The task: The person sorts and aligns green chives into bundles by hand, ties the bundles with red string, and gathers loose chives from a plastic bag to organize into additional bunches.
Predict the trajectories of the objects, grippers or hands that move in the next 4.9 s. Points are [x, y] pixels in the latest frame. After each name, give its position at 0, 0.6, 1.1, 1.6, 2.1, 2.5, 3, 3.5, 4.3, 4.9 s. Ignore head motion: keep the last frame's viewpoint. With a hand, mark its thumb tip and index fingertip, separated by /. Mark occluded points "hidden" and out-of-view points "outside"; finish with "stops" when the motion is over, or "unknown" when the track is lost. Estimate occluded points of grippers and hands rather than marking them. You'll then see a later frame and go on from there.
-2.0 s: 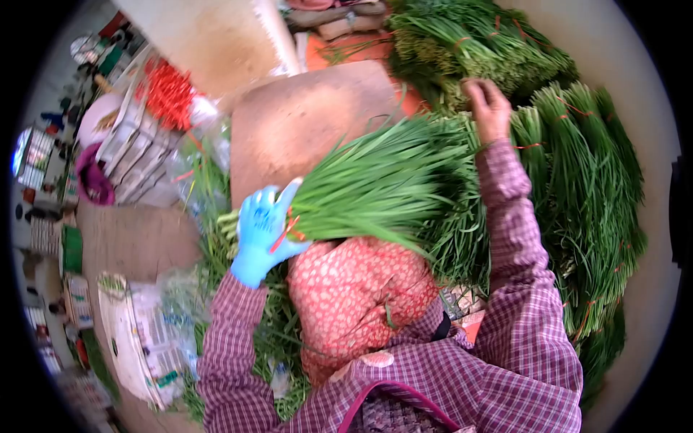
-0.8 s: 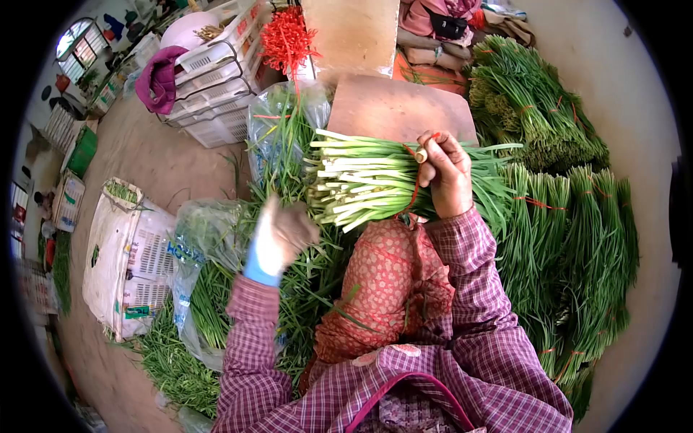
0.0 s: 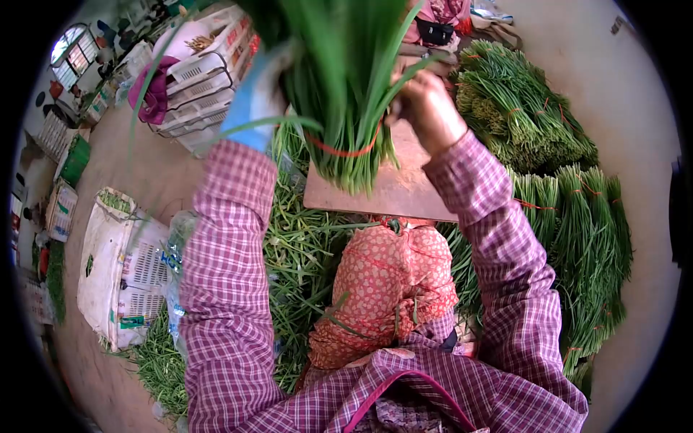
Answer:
chive bundle tied with red string: [344, 87] [367, 108] [383, 109] [413, 111] [417, 148] [426, 173] [413, 175] [418, 183] [415, 179] [402, 178]
left hand: [279, 56]/[290, 36] [358, 173]/[347, 142] [379, 147]/[370, 114] [401, 101]/[403, 109] [363, 202]/[358, 131] [357, 188]/[359, 135] [384, 200]/[374, 142] [382, 201]/[377, 155] [383, 204]/[379, 155] [325, 126]/[322, 116]
right hand: [392, 75]/[382, 79] [401, 128]/[396, 127] [416, 118]/[409, 116] [441, 140]/[437, 135] [394, 129]/[393, 131] [391, 124]/[388, 127] [412, 128]/[409, 128] [403, 151]/[413, 143] [417, 134]/[419, 128] [393, 138]/[391, 141]

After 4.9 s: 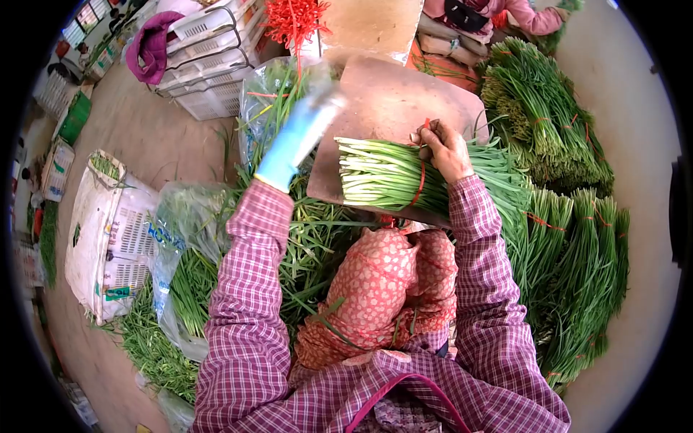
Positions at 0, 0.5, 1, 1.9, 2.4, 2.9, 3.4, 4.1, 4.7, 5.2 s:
chive bundle tied with red string: [424, 179] [420, 172] [448, 175] [465, 180] [530, 183] [520, 170] [514, 197] [529, 216] [583, 263] [645, 331]
left hand: [346, 106]/[341, 93] [355, 119]/[352, 120] [367, 161]/[354, 157] [382, 201]/[371, 136] [417, 193]/[408, 107] [405, 194]/[405, 133] [414, 198]/[406, 147] [417, 198]/[421, 139] [444, 195]/[487, 152] [587, 253]/[628, 252]
right hand: [422, 132]/[418, 134] [423, 129]/[419, 130] [426, 130]/[422, 131] [429, 130]/[425, 132] [428, 133]/[424, 134] [429, 112]/[424, 113] [428, 119]/[425, 122] [416, 239]/[419, 229] [468, 230]/[523, 176] [578, 291]/[624, 278]

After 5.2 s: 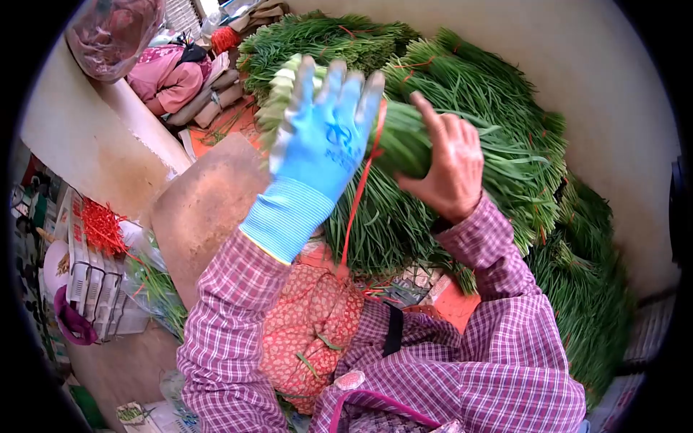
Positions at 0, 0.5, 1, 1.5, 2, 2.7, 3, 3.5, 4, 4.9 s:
chive bundle tied with red string: [401, 139] [360, 167] [349, 177] [351, 196] stops
red string: hidden hidden hidden hidden hidden [234, 228] [226, 237] [186, 307] stops
clear plastic bag with blue print: [184, 412] [184, 412] [184, 412] [184, 412] [184, 412] [184, 412] [226, 428] [228, 428] outside [239, 414]
left hand: [342, 148]/[368, 81] [228, 277]/[207, 239] [254, 325]/[230, 301] [254, 334]/[236, 316] [251, 340]/[236, 322] [262, 398]/[236, 392] outside [220, 411]/[224, 414] outside outside
right hand: [403, 169]/[415, 95] [363, 167]/[374, 138] [351, 148]/[356, 125] [299, 256]/[299, 249] [305, 260]/[308, 256] [224, 207]/[227, 204] [187, 211]/[194, 198] [171, 384]/[172, 379] outside/[198, 423] [245, 421]/[232, 423]

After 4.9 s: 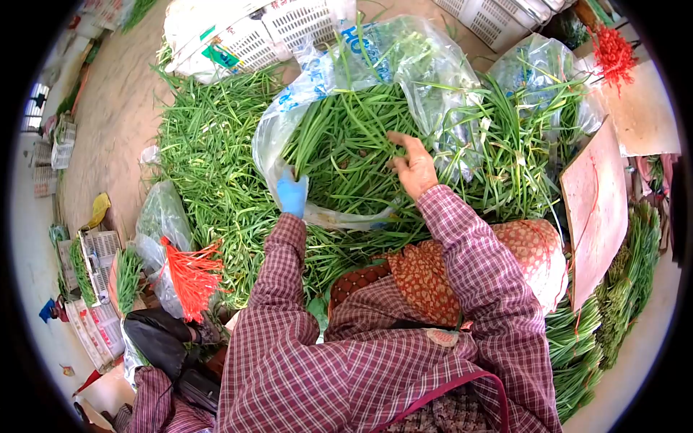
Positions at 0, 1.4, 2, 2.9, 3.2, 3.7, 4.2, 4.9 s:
handful of loose green chives: [363, 124] [359, 151] [424, 131] [417, 128] [413, 130] [382, 132] [377, 132] [375, 131]
clear plastic bag with blue print: [363, 121] [375, 115] stops
left hand: [305, 176]/[293, 166] [345, 198]/[338, 192] [279, 132]/[273, 123] [302, 153]/[286, 125] [297, 145]/[281, 121] [331, 146]/[321, 138] [332, 171]/[322, 161] [322, 157]/[308, 148]
right hand: [396, 163]/[389, 138] [347, 176]/[336, 190] [411, 133]/[396, 133] [399, 141]/[388, 145] [392, 146]/[380, 150] [354, 153]/[343, 161] [368, 166]/[375, 170] [366, 164]/[363, 168]

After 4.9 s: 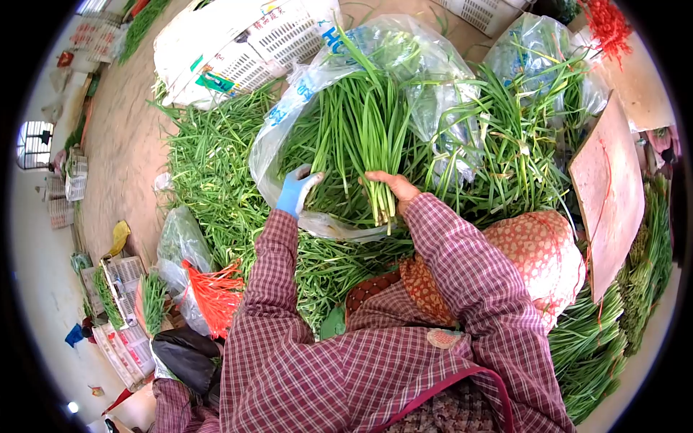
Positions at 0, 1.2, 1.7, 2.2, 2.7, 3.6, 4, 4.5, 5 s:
handful of loose green chives: [371, 141] [382, 138] [449, 158] [432, 324] [416, 252] [436, 250] [441, 250] [430, 225] [376, 168]
left hand: [322, 173]/[309, 164] [403, 225]/[382, 186] [417, 390]/[477, 316] [409, 361]/[444, 302] [403, 299]/[417, 284] [432, 306]/[434, 283] [433, 301]/[430, 252] [387, 244]/[391, 191] [308, 193]/[362, 138]
right hand: [366, 175]/[365, 178] [372, 183]/[387, 177] [464, 246]/[456, 219] [471, 354]/[439, 316] [597, 192]/[575, 136] [583, 208]/[589, 155] [497, 218]/[515, 180] [583, 164]/[568, 159] [556, 179]/[559, 167]

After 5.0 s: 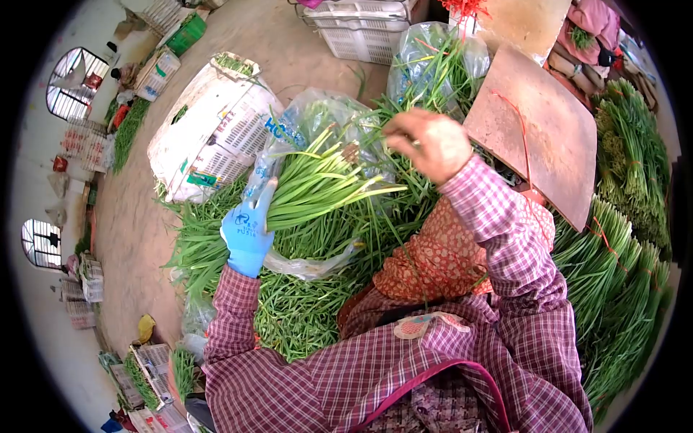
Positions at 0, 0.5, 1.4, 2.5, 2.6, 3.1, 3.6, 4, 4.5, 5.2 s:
handful of loose green chives: [295, 197] [304, 201] [302, 202] [309, 206] [310, 204] [313, 206] [306, 202] [313, 197] [314, 195] [314, 189]
left hand: [263, 227]/[273, 180] [267, 220]/[291, 180] [262, 218]/[282, 183] [280, 227]/[290, 189] [282, 224]/[292, 187] [279, 224]/[292, 186] [283, 214]/[280, 181] [294, 210]/[284, 180] [296, 208]/[282, 179] [303, 203]/[285, 171]
right hand: [389, 142]/[396, 133] [364, 143]/[372, 140] [404, 144]/[409, 135] [387, 155]/[385, 145] [371, 170]/[368, 162] [363, 182]/[364, 175] [446, 123]/[438, 119] [379, 173]/[373, 164] [374, 173]/[376, 163] [370, 163]/[372, 155]

